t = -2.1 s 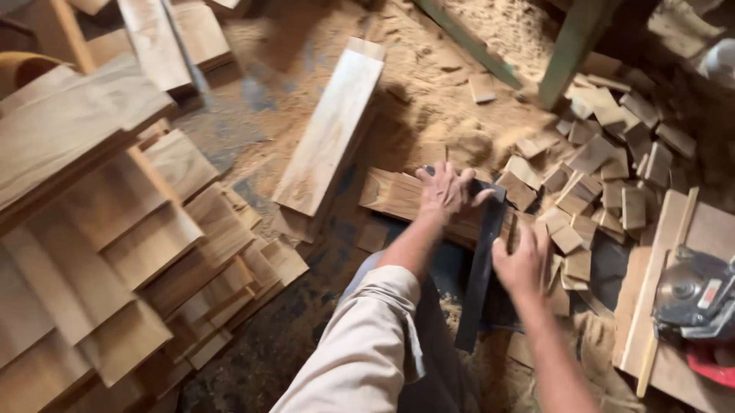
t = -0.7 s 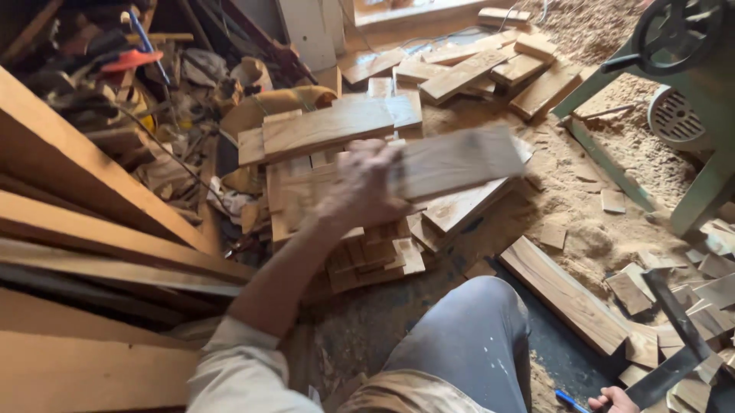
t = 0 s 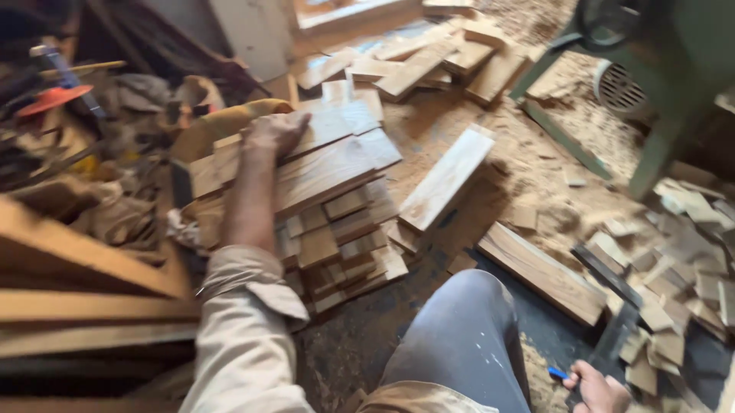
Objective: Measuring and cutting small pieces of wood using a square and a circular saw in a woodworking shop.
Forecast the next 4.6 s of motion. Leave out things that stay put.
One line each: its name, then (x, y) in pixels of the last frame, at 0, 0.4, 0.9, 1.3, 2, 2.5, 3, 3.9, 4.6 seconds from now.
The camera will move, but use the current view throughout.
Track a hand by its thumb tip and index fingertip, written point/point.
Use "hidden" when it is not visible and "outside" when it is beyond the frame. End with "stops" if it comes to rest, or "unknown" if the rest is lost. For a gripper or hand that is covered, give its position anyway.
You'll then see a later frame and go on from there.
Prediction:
black metal try square: (618, 327) (613, 338) (620, 339) (625, 331) (631, 330) (637, 337) (637, 349) (644, 340) (634, 356)
brown wooden plank: (287, 187) (287, 187) (287, 187) (317, 174) (303, 169) (299, 179) (299, 179) (305, 182) (377, 168)
long pale wooden plank: (293, 138) (296, 141) (300, 143) (300, 143) (300, 143) (298, 141) (298, 145) (296, 154) (296, 154)
left hand: (309, 113)/(290, 118) (302, 112)/(280, 123) (334, 135)/(310, 118) (354, 205)/(334, 143) (340, 202)/(319, 137) (336, 113)/(308, 116) (340, 107)/(318, 120) (374, 196)/(362, 138) (479, 204)/(475, 172)
right hand: (576, 367)/(574, 376) (577, 383)/(580, 389) (585, 380)/(586, 387) (589, 377)/(593, 383) (590, 372)/(591, 385) (597, 385)/(597, 396) (596, 399)/outside (601, 391)/(601, 404) (591, 396)/(611, 402)

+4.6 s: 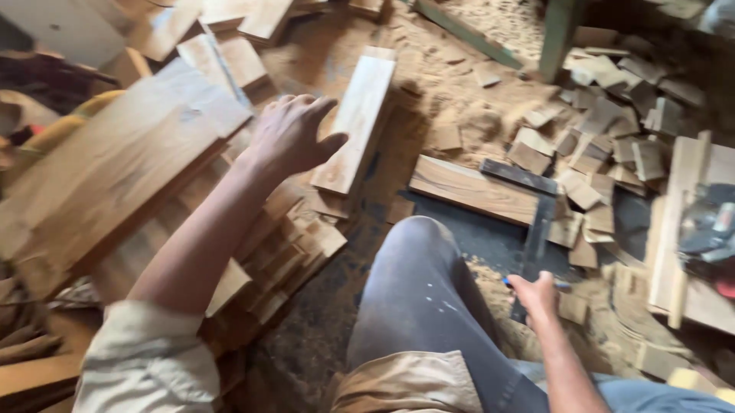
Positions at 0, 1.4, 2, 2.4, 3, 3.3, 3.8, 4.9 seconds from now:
black metal try square: (539, 229) (582, 202) (532, 212) (525, 221) (520, 221) (516, 225) (508, 221) (507, 222)
red circular saw on a wooden base: (712, 235) (712, 235) (712, 235) (712, 235) (691, 230) (675, 225) (577, 220) (572, 218)
wood-grained plank: (482, 193) (491, 184) (488, 183) (486, 186) (481, 186) (479, 185) (468, 180) (465, 181)
left hand: (342, 140)/(330, 106) (445, 198)/(465, 159) (516, 177)/(501, 155) (515, 174)/(496, 156) (509, 178)/(490, 159) (509, 176)/(487, 160) (505, 173)/(480, 159) (505, 177)/(478, 160)
right hand: (511, 277)/(529, 275) (534, 269)/(542, 270) (506, 271)/(521, 270) outside unknown

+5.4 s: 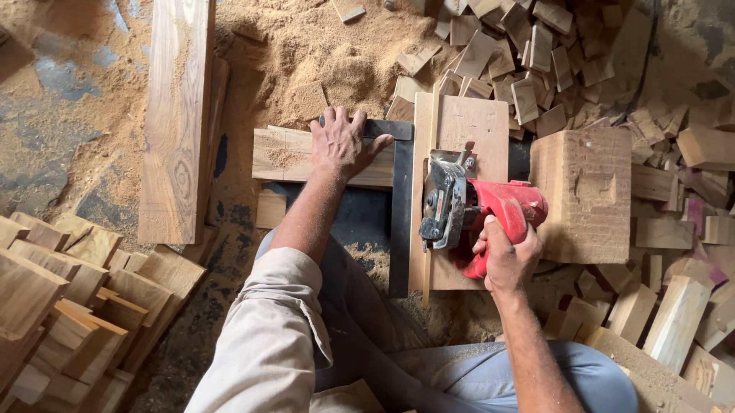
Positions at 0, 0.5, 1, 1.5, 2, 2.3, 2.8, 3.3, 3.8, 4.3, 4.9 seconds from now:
black metal try square: (402, 192) (402, 191) (400, 192) (400, 191) (399, 187) (402, 185) (422, 181) (410, 184) (412, 176) (411, 172) (550, 168)
red circular saw on a wooden base: (469, 204) (470, 195) (467, 180) (469, 163) (471, 129) (540, 169) (568, 173) (593, 175) stops
wood-grained plank: (346, 158) (344, 158) (342, 157) (341, 154) (339, 152) (336, 156) (361, 151) (354, 151) (354, 147) (353, 144) (365, 154)
small pale wood offcut: hidden hidden hidden hidden hidden (452, 164) (452, 164) (452, 164) (454, 146) (533, 63) (533, 63)
left hand: (393, 139)/(360, 119) (391, 140)/(359, 120) (389, 140)/(357, 120) (388, 137)/(358, 118) (388, 137)/(357, 113) (389, 132)/(357, 107) (407, 127)/(376, 104) (402, 130)/(369, 106) (402, 127)/(369, 103) (404, 125)/(372, 100) (398, 197)/(401, 130)
right hand: (492, 219)/(490, 219) (491, 207)/(489, 207) (492, 189)/(491, 188) (493, 168)/(492, 164) (494, 122)/(499, 113) (592, 165)/(594, 152) unknown

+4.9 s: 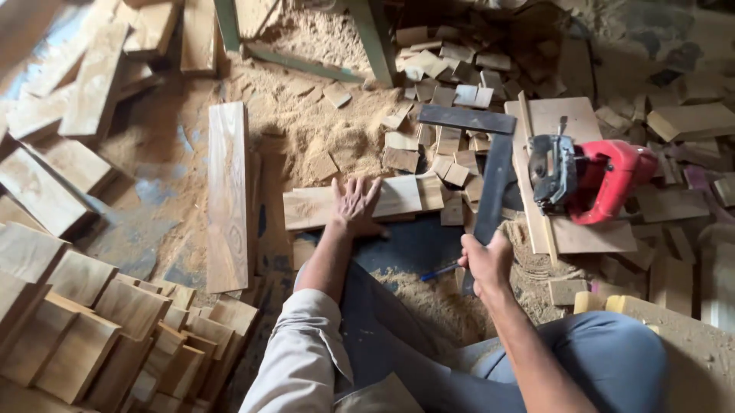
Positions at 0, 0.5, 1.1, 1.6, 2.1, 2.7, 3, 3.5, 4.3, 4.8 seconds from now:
black metal try square: (495, 174) (468, 187) (411, 211) (401, 229) (392, 229) stops
red circular saw on a wooden base: (574, 176) (574, 176) (574, 176) (574, 176) (584, 192) (457, 240) (456, 238) (453, 234) stops
wood-grained plank: (351, 202) (350, 196) (357, 209) (353, 213) (343, 215) (343, 215) (343, 215) (338, 217) stops
left hand: (388, 231)/(377, 177) (363, 217)/(349, 177) (364, 183)/(341, 170) (381, 188)/(355, 176) (376, 190)/(352, 177) stops
right hand: (465, 240)/(471, 240) (448, 251)/(452, 254) (409, 262)/(417, 263) (545, 207)/(573, 195) (600, 180)/(606, 174) (468, 242)/(470, 240) (464, 243)/(466, 243) (462, 240)/(464, 241) (461, 234)/(461, 235) (459, 231)/(460, 232)

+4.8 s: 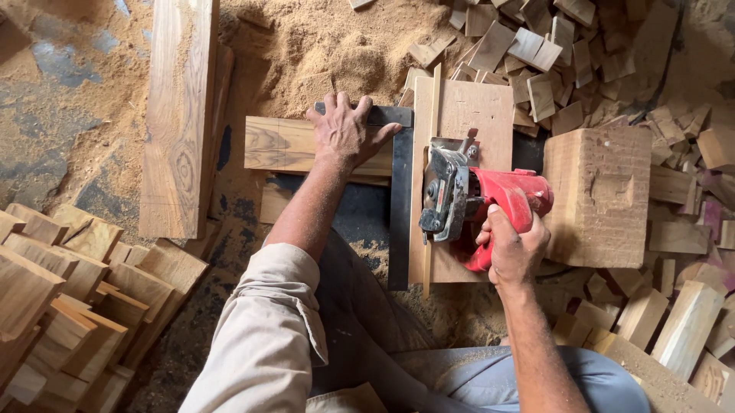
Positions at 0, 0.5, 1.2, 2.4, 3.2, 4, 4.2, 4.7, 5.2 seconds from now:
red circular saw on a wooden base: (470, 193) (469, 192) (468, 187) (463, 164) (462, 148) (533, 166) (603, 205) (633, 191) (632, 197)
right hand: (495, 207)/(493, 207) (493, 207)/(492, 207) (494, 201)/(493, 200) (494, 173)/(493, 171) (495, 149)/(496, 143) (581, 161)/(584, 142) (643, 207)/(652, 188) (680, 187)/(715, 188) (434, 174)/(445, 109)

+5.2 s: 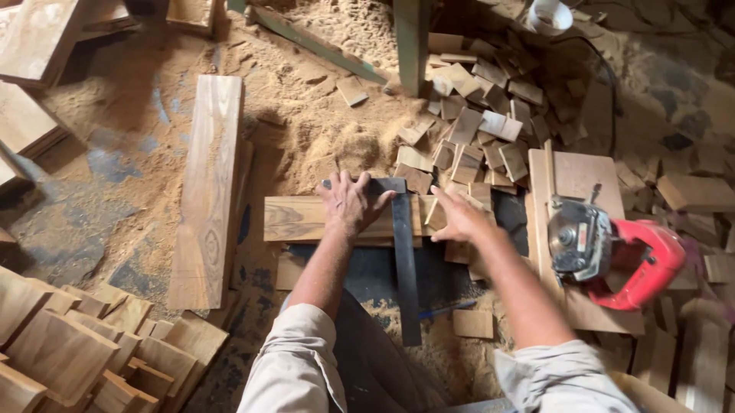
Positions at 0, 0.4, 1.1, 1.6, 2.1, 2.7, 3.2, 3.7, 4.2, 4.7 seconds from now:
black metal try square: (403, 241) (410, 231) (531, 185) (537, 195) (479, 211) (413, 231) (408, 242) stops
red circular saw on a wooden base: (599, 243) (599, 243) (599, 243) (599, 243) (599, 243) (599, 243) (599, 243) (610, 244) (498, 259) (464, 263)
wood-grained plank: (340, 219) (350, 209) (352, 183) (326, 206) (345, 213) (357, 217) (356, 219) (355, 220) (351, 220) (346, 221)
small striped wood offcut: (436, 212) (452, 216) (452, 216) (452, 216) (452, 216) (452, 216) (452, 216) (452, 216) hidden hidden
left hand: (394, 193)/(364, 174) (400, 185)/(372, 169) (367, 190)/(357, 149) (318, 180)/(318, 186) (379, 231)/(374, 176) (395, 198)/(376, 167) (391, 200)/(378, 176) (392, 200)/(377, 177) (391, 196)/(372, 180) (392, 195)/(368, 178)
right hand: (436, 236)/(439, 180) (424, 252)/(434, 246) (487, 256)/(488, 261) (487, 263)/(487, 269) (451, 272)/(453, 276) (410, 285)/(416, 290) (559, 257)/(569, 258) (647, 240)/(650, 238) (521, 268)/(521, 267) (483, 279)/(483, 282)

